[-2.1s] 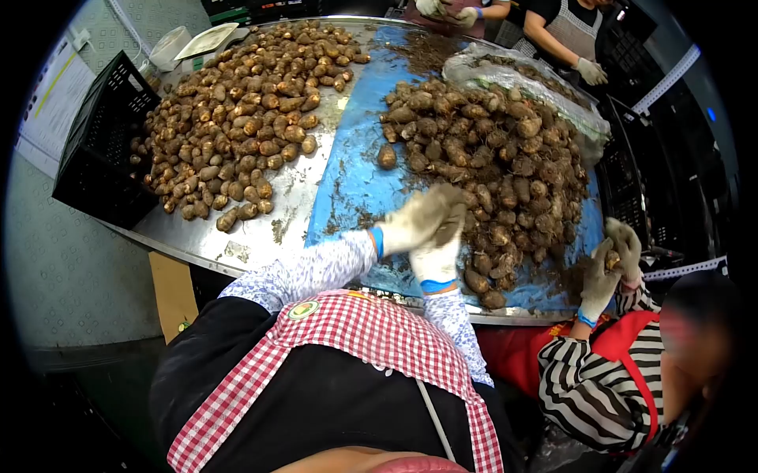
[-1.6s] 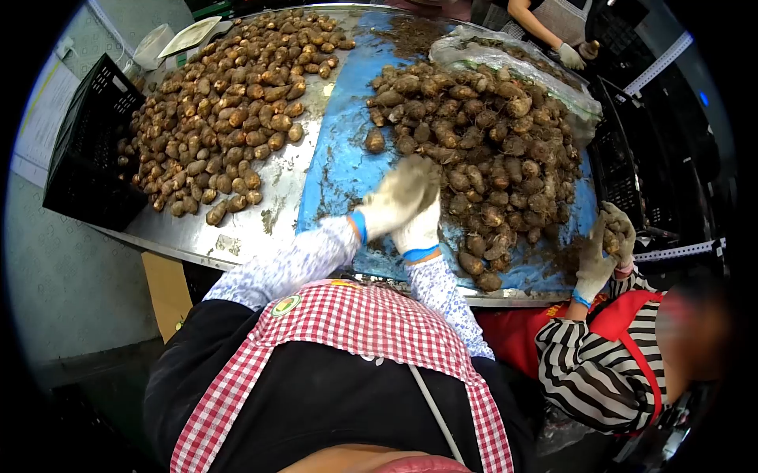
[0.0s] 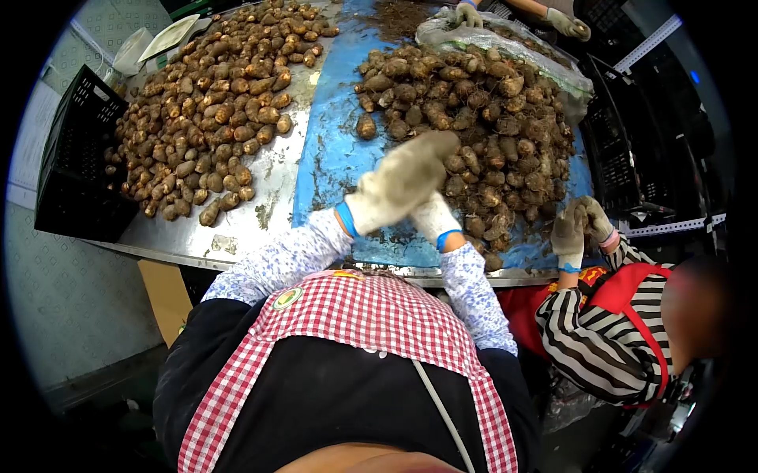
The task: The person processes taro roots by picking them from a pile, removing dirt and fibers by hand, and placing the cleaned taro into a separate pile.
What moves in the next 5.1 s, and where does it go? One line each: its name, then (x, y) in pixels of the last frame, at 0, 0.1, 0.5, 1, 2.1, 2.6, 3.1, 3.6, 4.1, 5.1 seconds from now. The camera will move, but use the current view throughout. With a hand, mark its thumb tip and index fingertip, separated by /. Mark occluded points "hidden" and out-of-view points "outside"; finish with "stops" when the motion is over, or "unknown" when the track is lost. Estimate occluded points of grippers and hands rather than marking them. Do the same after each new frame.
brown taro root: (366, 127) (366, 127) (366, 127) (366, 127) (395, 170) (393, 167) (390, 164) (390, 163) (393, 166) (374, 161)
left hand: (427, 171)/(428, 156) (422, 179)/(424, 167) (429, 153)/(437, 139) (365, 109)/(353, 108) (390, 163)/(390, 159) (398, 169)/(397, 158) (362, 150)/(383, 138) (379, 147)/(390, 140) (383, 159)/(384, 128) (350, 150)/(376, 153)
right hand: (407, 189)/(409, 169) (404, 193)/(403, 171) (437, 168)/(431, 158) (480, 166)/(455, 143) (403, 162)/(394, 152) (408, 166)/(406, 156) (406, 163)/(402, 150) (392, 173)/(397, 149) (409, 156)/(404, 154) (409, 170)/(408, 156)

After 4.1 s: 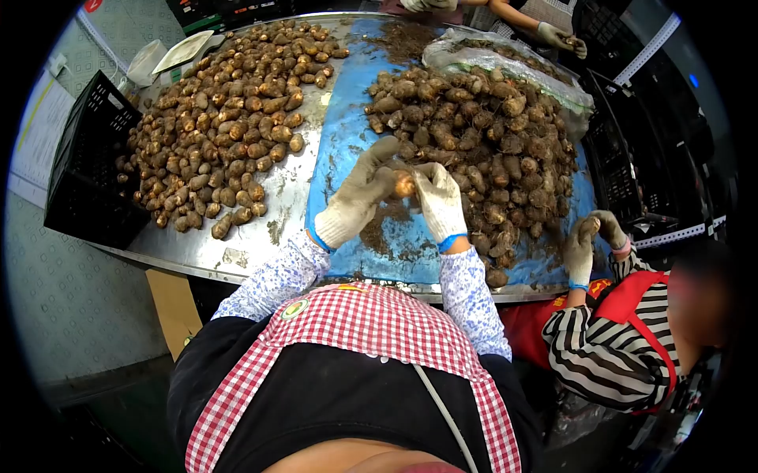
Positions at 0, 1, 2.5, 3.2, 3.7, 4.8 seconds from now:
brown taro root: (403, 184) (384, 180) (394, 196) (390, 203) (390, 202) (377, 203)
left hand: (393, 177)/(394, 147) (361, 169)/(386, 172) (403, 214)/(398, 178) (403, 223)/(406, 186) (390, 216)/(399, 181) (367, 190)/(397, 187)
right hand: (417, 174)/(412, 173) (418, 188)/(416, 175) (406, 197)/(409, 189) (396, 200)/(401, 193) (399, 208)/(406, 215) (406, 201)/(409, 203)

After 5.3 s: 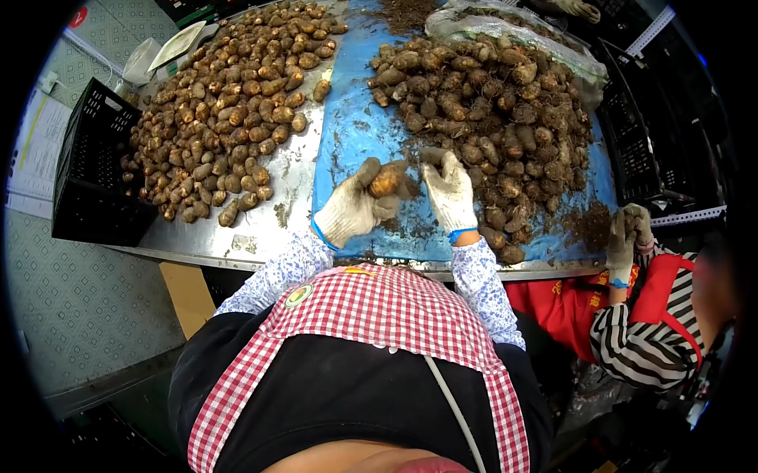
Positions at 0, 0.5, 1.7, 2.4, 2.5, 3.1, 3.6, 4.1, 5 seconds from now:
left hand: (368, 160)/(403, 167) (377, 164)/(401, 170) (374, 163)/(401, 170) (380, 166)/(402, 180) (378, 163)/(403, 174) (375, 161)/(402, 172) (372, 165)/(392, 168) (381, 158)/(402, 169) (396, 68)/(383, 46)
right hand: (427, 160)/(426, 153) (398, 187)/(413, 197) (397, 183)/(400, 171) (423, 175)/(429, 185) (434, 170)/(435, 178) (426, 170)/(429, 174) (426, 171)/(432, 176) (391, 183)/(406, 197) (425, 181)/(432, 179)

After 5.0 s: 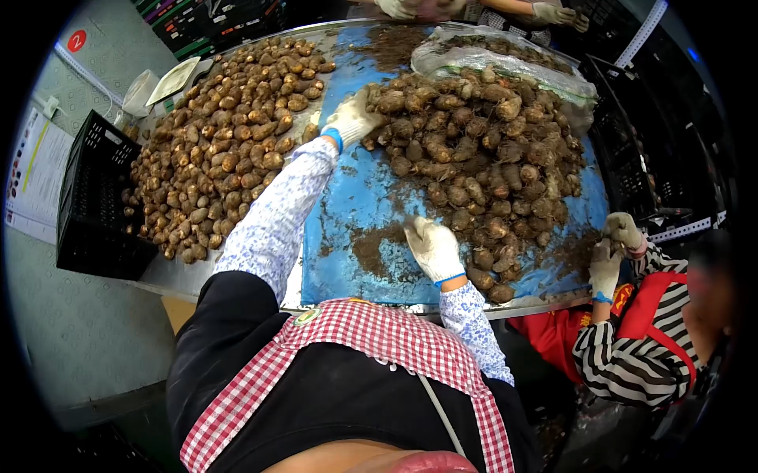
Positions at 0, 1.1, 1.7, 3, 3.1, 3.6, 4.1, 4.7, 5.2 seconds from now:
small round taro root: hidden hidden hidden hidden hidden hidden (407, 90) (385, 207) (375, 242)
left hand: (378, 114)/(365, 90) (404, 69)/(406, 63) (409, 92)/(411, 89) (422, 94)/(415, 89) (422, 96)/(415, 93) (423, 99)/(419, 94) (412, 91)/(412, 92) (381, 190)/(394, 192) (365, 235)/(377, 231)
right hand: (408, 230)/(416, 227) (385, 206)/(384, 189) (384, 206)/(383, 193) (391, 200)/(389, 191) (391, 202)/(390, 193) (390, 215)/(394, 210) (392, 218)/(396, 213) (420, 225)/(422, 211) (375, 247)/(374, 232)

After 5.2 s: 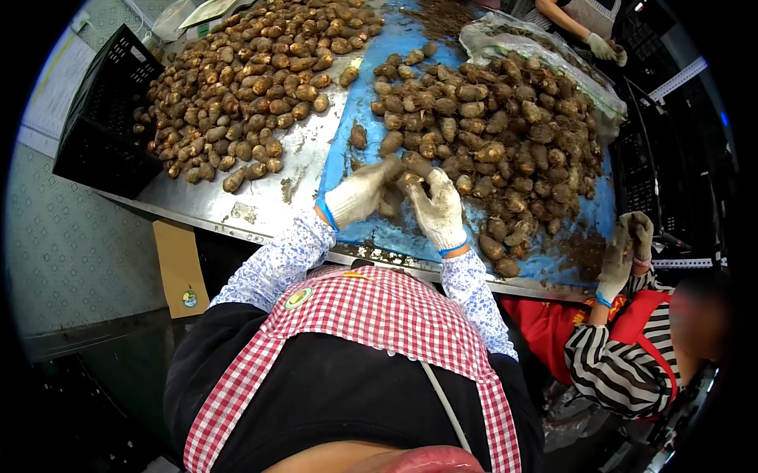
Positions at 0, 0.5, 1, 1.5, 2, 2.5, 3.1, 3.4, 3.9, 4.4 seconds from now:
small round taro root: (406, 181) (406, 177) (404, 178) (400, 177) (383, 179) (401, 185) (401, 182) (394, 185) (397, 183) (323, 114)
left hand: (396, 173)/(407, 173) (396, 165)/(410, 174) (394, 167)/(405, 167) (383, 162)/(406, 159) (387, 164)/(408, 167) (390, 169)/(406, 163) (405, 200)/(410, 159) (399, 196)/(401, 151) (389, 185)/(398, 155) (314, 103)/(330, 96)
right hand: (407, 183)/(409, 169) (411, 175)/(413, 176) (412, 181)/(415, 168) (404, 185)/(414, 176) (414, 188)/(416, 194) (409, 191)/(410, 195) (406, 186)/(408, 175) (422, 188)/(427, 175) (426, 178)/(429, 171) (420, 196)/(423, 195)

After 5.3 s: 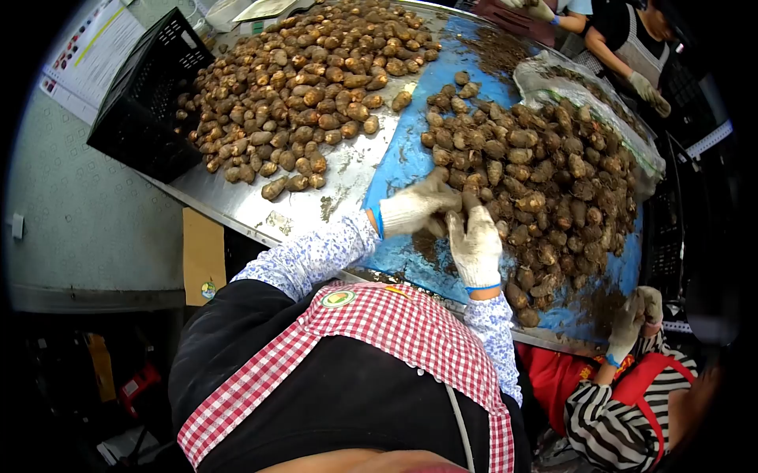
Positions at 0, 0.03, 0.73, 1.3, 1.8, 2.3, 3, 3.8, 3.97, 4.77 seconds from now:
hairy oval taro root: (450, 203) (451, 209) (445, 230) (451, 212) (438, 211) (457, 222) (460, 228) (455, 245) (458, 251) (448, 237)
left hand: (456, 198)/(455, 198) (454, 200)/(456, 206) (447, 214)/(449, 228) (435, 204)/(438, 196) (427, 192)/(437, 204) (441, 202)/(453, 212) (443, 224)/(449, 202) (456, 239)/(462, 223) (445, 243)/(457, 231) (445, 220)/(449, 225)
right hand: (461, 215)/(472, 195) (458, 213)/(467, 197) (456, 220)/(465, 219) (470, 216)/(462, 211) (460, 231)/(463, 237) (446, 229)/(465, 205) (460, 230)/(467, 213) (460, 237)/(459, 232) (463, 236)/(461, 230) (447, 237)/(453, 233)

